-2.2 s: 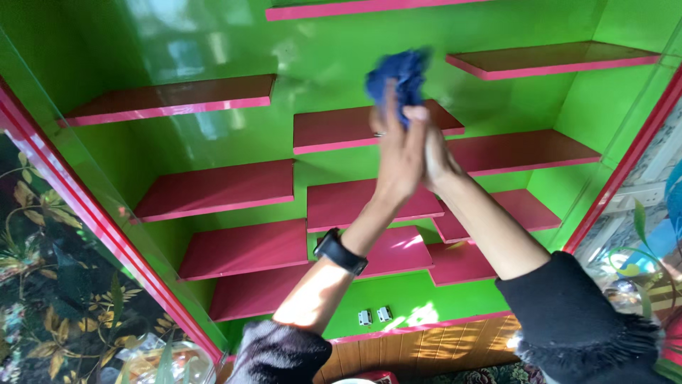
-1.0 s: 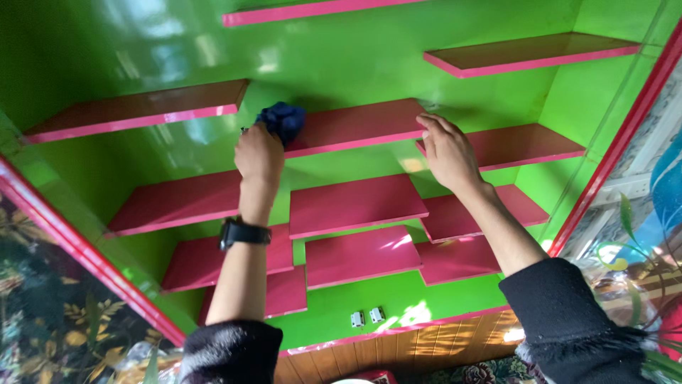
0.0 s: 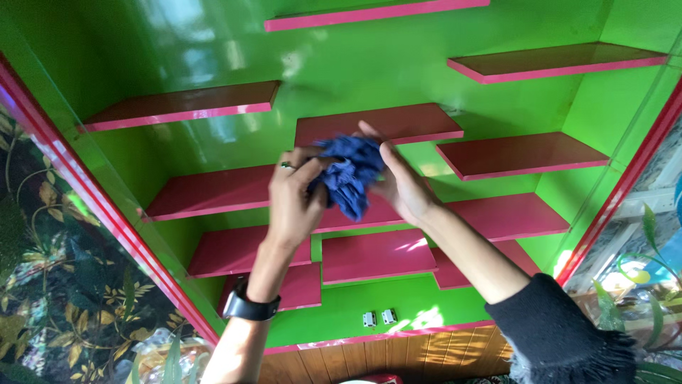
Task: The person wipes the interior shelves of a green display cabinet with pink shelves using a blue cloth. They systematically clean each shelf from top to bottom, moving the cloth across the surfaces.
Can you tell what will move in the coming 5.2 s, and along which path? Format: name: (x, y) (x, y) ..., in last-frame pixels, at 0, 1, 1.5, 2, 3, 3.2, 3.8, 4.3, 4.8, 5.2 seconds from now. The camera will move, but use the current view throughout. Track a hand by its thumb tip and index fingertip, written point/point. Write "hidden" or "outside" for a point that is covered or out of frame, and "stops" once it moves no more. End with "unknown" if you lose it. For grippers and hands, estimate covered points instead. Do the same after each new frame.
blue cloth: (347, 171) (387, 110) (435, 113) (441, 117) (302, 134) (303, 144) (413, 141) (329, 164) (378, 164) (401, 123)
left hand: (310, 180)/(323, 157) (357, 156)/(339, 137) (353, 156)/(336, 139) (353, 156)/(338, 141) (324, 193)/(328, 166) (307, 199)/(315, 177) (300, 173)/(297, 140) (323, 176)/(306, 147) (367, 180)/(360, 139) (360, 147)/(351, 122)
right hand: (382, 147)/(360, 126) (368, 122)/(382, 112) (432, 118)/(440, 114) (436, 117)/(446, 120) (300, 139)/(304, 133) (314, 159)/(307, 155) (433, 154)/(426, 154) (336, 176)/(336, 161) (373, 164)/(384, 132) (389, 132)/(394, 122)

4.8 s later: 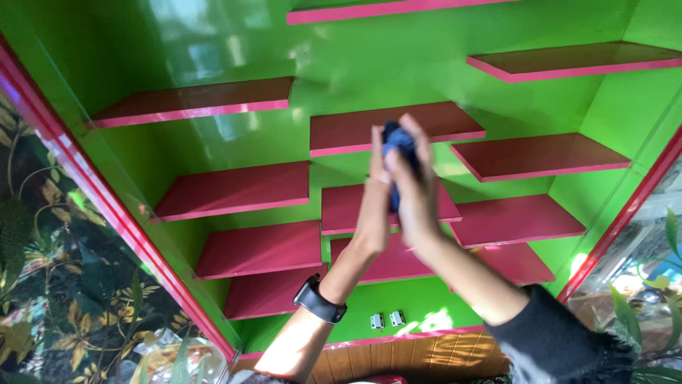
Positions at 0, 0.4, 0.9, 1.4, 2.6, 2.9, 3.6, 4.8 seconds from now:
blue cloth: (397, 155) (412, 112) (448, 103) (466, 117) (375, 155) (480, 136) (426, 111) (369, 131)
left hand: (387, 172)/(377, 129) (373, 138)/(362, 111) (372, 141)/(360, 124) (370, 139)/(358, 126) (344, 183)/(343, 150) (367, 144)/(353, 120) (359, 140)/(350, 138) (373, 219)/(368, 201)
right hand: (393, 155)/(401, 121) (399, 122)/(404, 111) (436, 120)/(449, 106) (467, 123)/(471, 120) (388, 164)/(375, 158) (483, 142)/(470, 138) (422, 116)/(415, 111) (366, 136)/(359, 130)

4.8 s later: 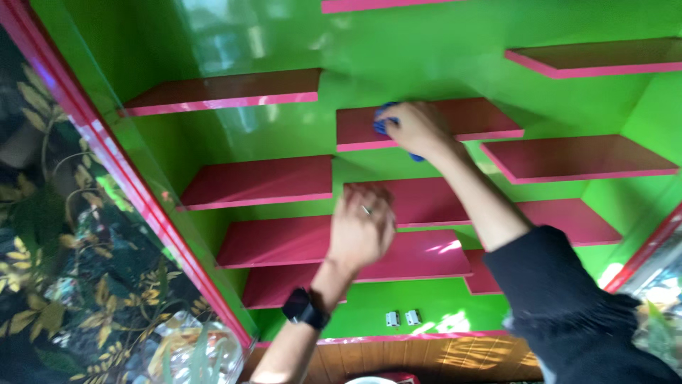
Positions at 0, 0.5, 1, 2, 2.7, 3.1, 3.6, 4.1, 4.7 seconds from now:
blue cloth: (387, 121) (373, 185) (347, 193) (345, 210) (439, 257) (413, 260) (383, 264) (503, 284) (579, 222)
left hand: (387, 211)/(383, 193) (360, 233)/(349, 207) (371, 251)/(352, 212) (361, 250)/(356, 208) (370, 239)/(369, 202) (368, 240)/(368, 203) (367, 238)/(366, 205) (420, 263)/(433, 231) (479, 279)/(482, 246)
right hand: (384, 126)/(377, 119) (385, 201)/(372, 196) (354, 205)/(344, 197) (359, 229)/(346, 218) (443, 270)/(435, 253) (390, 264)/(381, 253) (388, 277)/(380, 264) (518, 277)/(513, 264) (554, 229)/(557, 220)

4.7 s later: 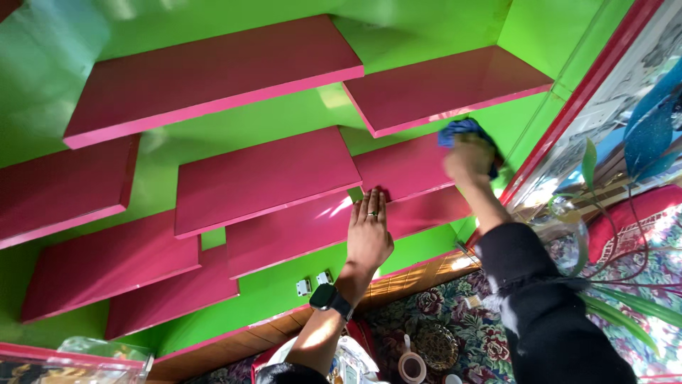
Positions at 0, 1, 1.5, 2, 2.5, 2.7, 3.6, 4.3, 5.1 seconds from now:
blue cloth: (467, 138) (425, 144) (330, 209) (243, 239) (272, 244) (295, 236) (266, 126) (278, 151) (237, 258)
left hand: (379, 230)/(376, 193) (326, 262)/(329, 222) (256, 287)/(235, 254) (263, 294)/(243, 254) (264, 293)/(242, 254) (261, 294)/(242, 254) (222, 256)/(186, 208) (225, 255)/(185, 205) (201, 246)/(181, 219)
right hand: (445, 150)/(447, 139) (401, 164)/(405, 152) (340, 214)/(330, 208) (255, 248)/(246, 237) (290, 255)/(280, 243) (315, 254)/(296, 239) (254, 152)/(269, 134) (305, 162)/(299, 153) (272, 299)/(275, 289)

